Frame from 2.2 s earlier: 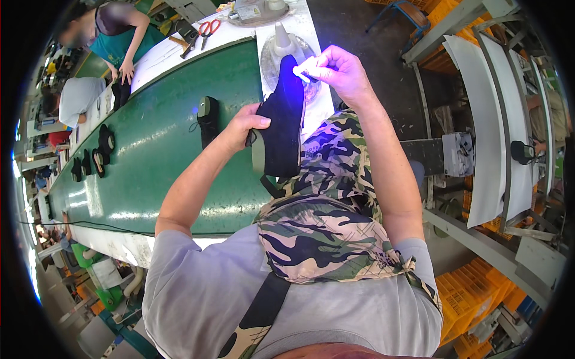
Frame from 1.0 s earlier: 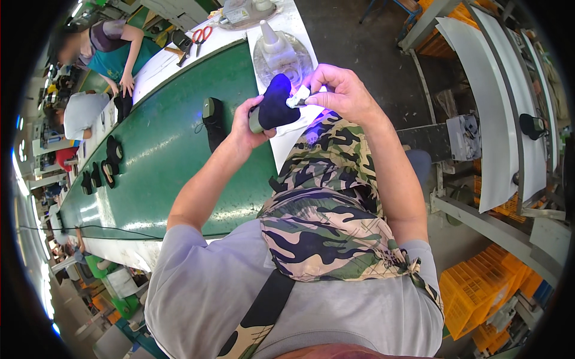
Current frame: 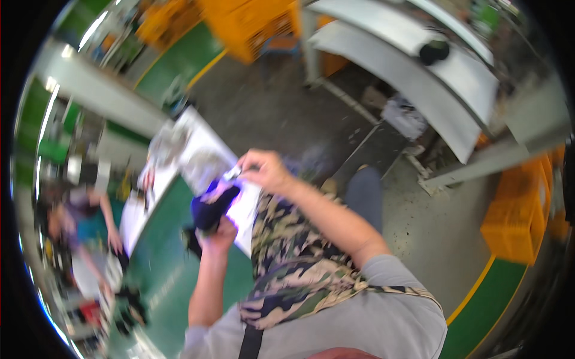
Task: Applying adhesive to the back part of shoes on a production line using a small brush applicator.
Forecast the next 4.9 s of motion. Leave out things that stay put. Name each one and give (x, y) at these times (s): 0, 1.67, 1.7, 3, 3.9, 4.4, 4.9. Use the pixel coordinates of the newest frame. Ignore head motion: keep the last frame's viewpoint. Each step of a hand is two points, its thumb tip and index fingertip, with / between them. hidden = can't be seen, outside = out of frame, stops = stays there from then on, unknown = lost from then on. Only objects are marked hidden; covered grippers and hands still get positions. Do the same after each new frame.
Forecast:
small white brush applicator: (234, 172) (337, 153) (336, 154) (228, 182) (200, 173) (194, 182) (189, 195)
black wedge shoe: (214, 208) hidden hidden (425, 3) stops
black wedge shoe: (191, 241) (191, 241) (191, 241) (223, 259) (202, 228) (203, 224) (200, 213)
left hand: (205, 209)/(223, 201) (197, 184)/(187, 180) (190, 202)/(180, 201) (223, 263)/(217, 265) (195, 226)/(178, 216) (196, 223)/(179, 213) (195, 216)/(179, 206)
right hand: (243, 177)/(248, 171) (339, 152)/(342, 152) (338, 152)/(342, 152) (232, 181)/(231, 180) (202, 170)/(204, 165) (196, 179)/(199, 174) (190, 191)/(196, 188)

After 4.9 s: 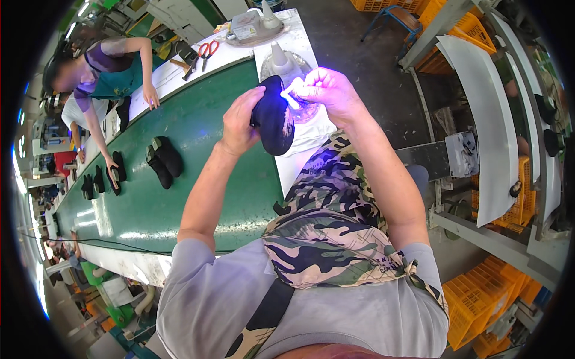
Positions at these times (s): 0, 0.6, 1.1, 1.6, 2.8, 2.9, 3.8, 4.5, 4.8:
small white brush applicator: (294, 91) (297, 79) (288, 82) (285, 107) (306, 130) (307, 130) (405, 102) (401, 133) (410, 137)
black wedge shoe: (274, 115) (279, 117) (271, 137) (268, 134) (265, 133) (265, 132) (420, 87) hidden hidden
left hand: (268, 115)/(262, 94) (266, 135)/(269, 107) (260, 152)/(274, 130) (258, 132)/(271, 123) (252, 127)/(265, 123) (252, 127)/(265, 122) (390, 60)/(389, 54) unknown
right hand: (299, 88)/(307, 89) (301, 80)/(308, 76) (296, 83)/(303, 79) (292, 107)/(297, 103) (317, 136)/(324, 130) (318, 136)/(325, 129) (403, 109)/(406, 111) (398, 134)/(401, 138) (411, 139)/(413, 140)

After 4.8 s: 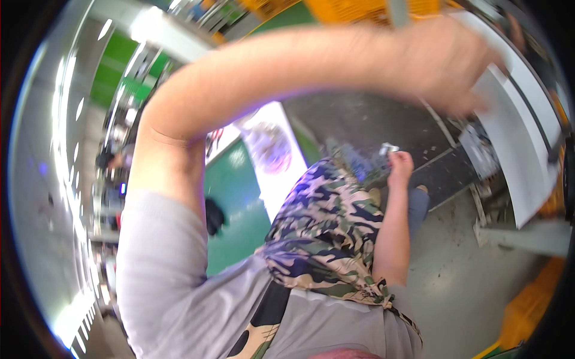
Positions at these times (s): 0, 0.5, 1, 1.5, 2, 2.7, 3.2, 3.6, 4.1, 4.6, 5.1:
small white brush applicator: (388, 150) (385, 150) (326, 139) (285, 151) (283, 156) (298, 151) (242, 152) (234, 158) (237, 155) (239, 152) (239, 149)
black wedge shoe: (215, 215) (215, 215) (219, 212) (227, 214) (236, 234) (229, 216) (212, 199) (207, 203) (214, 191) (227, 178) (234, 179)
left hand: (479, 98)/(487, 69) (226, 229)/(222, 230) (221, 203)/(211, 209) (232, 217)/(227, 208) (250, 239)/(240, 229) (233, 222)/(238, 214) (226, 199)/(214, 189) (224, 202)/(210, 191) (228, 191)/(216, 179) (234, 182)/(227, 166) (243, 196)/(239, 177)
right hand: (390, 151)/(393, 152) (388, 148)/(392, 148) (328, 139)/(330, 137) (288, 150)/(289, 147) (286, 156)/(286, 155) (297, 148)/(302, 145) (245, 151)/(248, 147) (237, 157)/(239, 152) (239, 153)/(242, 149) (241, 149)/(247, 146) (241, 148)/(244, 143)

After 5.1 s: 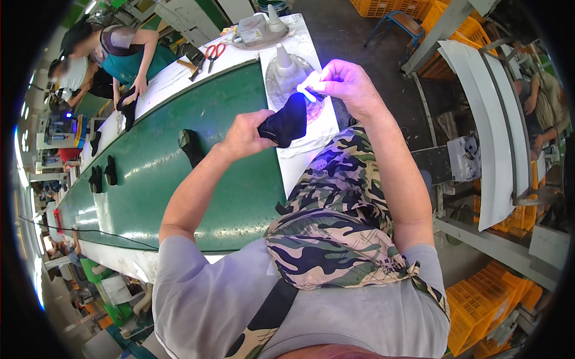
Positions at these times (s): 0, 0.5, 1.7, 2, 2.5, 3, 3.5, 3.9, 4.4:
small white brush applicator: (311, 87) (300, 79) (286, 128) (286, 130) (279, 134) (279, 136) (284, 125) (327, 98) (405, 142)
black wedge shoe: (286, 121) (279, 141) (268, 132) (269, 135) (262, 141) (257, 140) (258, 132) (285, 116) (474, 110)
left hand: (273, 142)/(277, 118) (270, 161)/(278, 140) (256, 129)/(270, 122) (255, 126)/(269, 126) (249, 134)/(257, 135) (247, 140)/(259, 140) (245, 133)/(259, 130) (261, 111)/(276, 110) (447, 81)/(444, 68)
right hand: (316, 86)/(322, 83) (309, 80)/(315, 77) (294, 129)/(300, 121) (295, 131)/(300, 123) (290, 136)/(297, 128) (291, 138)/(300, 132) (292, 130)/(296, 123) (331, 109)/(338, 107) (405, 142)/(407, 145)

